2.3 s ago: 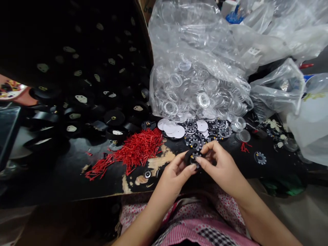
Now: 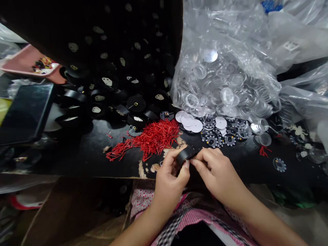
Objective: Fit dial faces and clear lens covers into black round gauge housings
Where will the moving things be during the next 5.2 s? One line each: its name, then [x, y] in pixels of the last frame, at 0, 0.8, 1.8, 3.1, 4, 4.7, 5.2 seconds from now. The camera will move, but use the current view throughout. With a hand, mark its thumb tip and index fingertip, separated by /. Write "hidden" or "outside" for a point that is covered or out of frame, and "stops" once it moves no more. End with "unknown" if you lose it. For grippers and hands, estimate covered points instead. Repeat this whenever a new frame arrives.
black round gauge housing: [186, 155] [191, 151] [194, 155] hidden hidden hidden hidden
black round gauge housing: hidden hidden hidden [130, 123] [178, 160] [171, 158] [170, 157]
left hand: [188, 161]/[187, 151] [191, 153]/[189, 145] [198, 155]/[197, 142] [135, 125]/[125, 113] [181, 170]/[169, 146] [160, 154]/[168, 148] [160, 152]/[170, 148]
right hand: [194, 159]/[198, 170] [199, 152]/[198, 157] [200, 148]/[193, 145] [184, 161]/[185, 169] [186, 156]/[182, 156] [189, 122]/[189, 120] [197, 120]/[193, 118]

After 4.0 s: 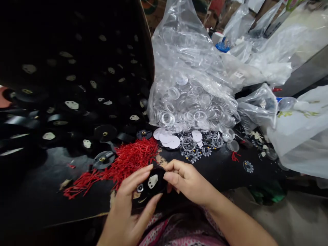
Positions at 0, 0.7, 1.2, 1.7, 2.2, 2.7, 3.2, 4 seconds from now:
black round gauge housing: [154, 182] [148, 180] [147, 179] [145, 173] [161, 172] [164, 174] [136, 185] [154, 177]
black printed dial face: hidden hidden [171, 139] [170, 165] [168, 172] [167, 175] [137, 185] [155, 177]
left hand: [159, 192]/[145, 168] [135, 179]/[145, 170] [135, 177]/[146, 170] [133, 172]/[146, 161] [155, 174]/[160, 161] [166, 180]/[165, 165] [137, 184]/[138, 175] [153, 178]/[151, 165]
right hand: [161, 177]/[160, 177] [166, 140]/[167, 137] [173, 137]/[170, 135] [167, 164]/[166, 155] [170, 164]/[169, 163] [169, 171]/[173, 168] [157, 163]/[157, 163] [169, 172]/[172, 177]

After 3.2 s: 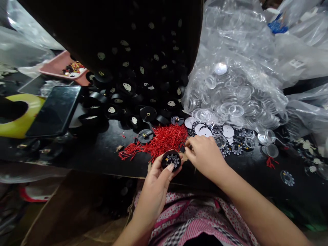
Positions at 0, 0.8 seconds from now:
black round gauge housing: [171, 161] [186, 159]
black printed dial face: [172, 161] [187, 159]
left hand: [173, 161]/[172, 154] [186, 159]/[184, 148]
right hand: [188, 147]/[187, 148] [201, 158]/[203, 163]

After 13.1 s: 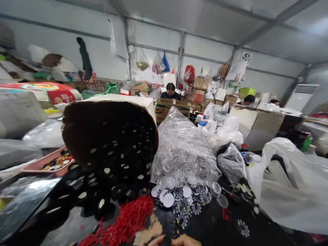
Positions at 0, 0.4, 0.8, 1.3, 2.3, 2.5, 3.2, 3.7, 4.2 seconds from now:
black round gauge housing: hidden [157, 230] [155, 225] [151, 233] [157, 230] [159, 233] outside outside outside
black printed dial face: hidden hidden hidden hidden [168, 226] [161, 231] outside outside outside

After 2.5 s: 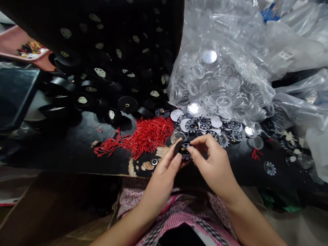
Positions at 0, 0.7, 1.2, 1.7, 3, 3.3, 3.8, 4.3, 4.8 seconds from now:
black round gauge housing: [183, 150] [178, 159] [136, 157] [148, 153] [171, 152] [170, 156] [170, 154] [172, 157] [165, 150]
black printed dial face: [187, 151] [180, 159] [137, 157] [149, 153] [173, 154] [172, 154] [171, 155] [173, 158] [165, 150]
small red gauge needle: hidden hidden hidden hidden [173, 156] [172, 156] [172, 156] [168, 153] [165, 151]
left hand: [181, 152]/[183, 141] [181, 159]/[183, 148] [139, 157]/[143, 150] [145, 153]/[152, 147] [175, 157]/[175, 148] [172, 162]/[172, 152] [171, 161]/[173, 148] [168, 159]/[170, 148] [158, 149]/[167, 144]
right hand: [191, 147]/[193, 146] [186, 155]/[183, 150] [168, 150]/[168, 152] [166, 153]/[166, 156] [178, 157]/[179, 163] [177, 160]/[181, 170] [177, 160]/[180, 167] [178, 156]/[178, 161] [185, 140]/[181, 138]

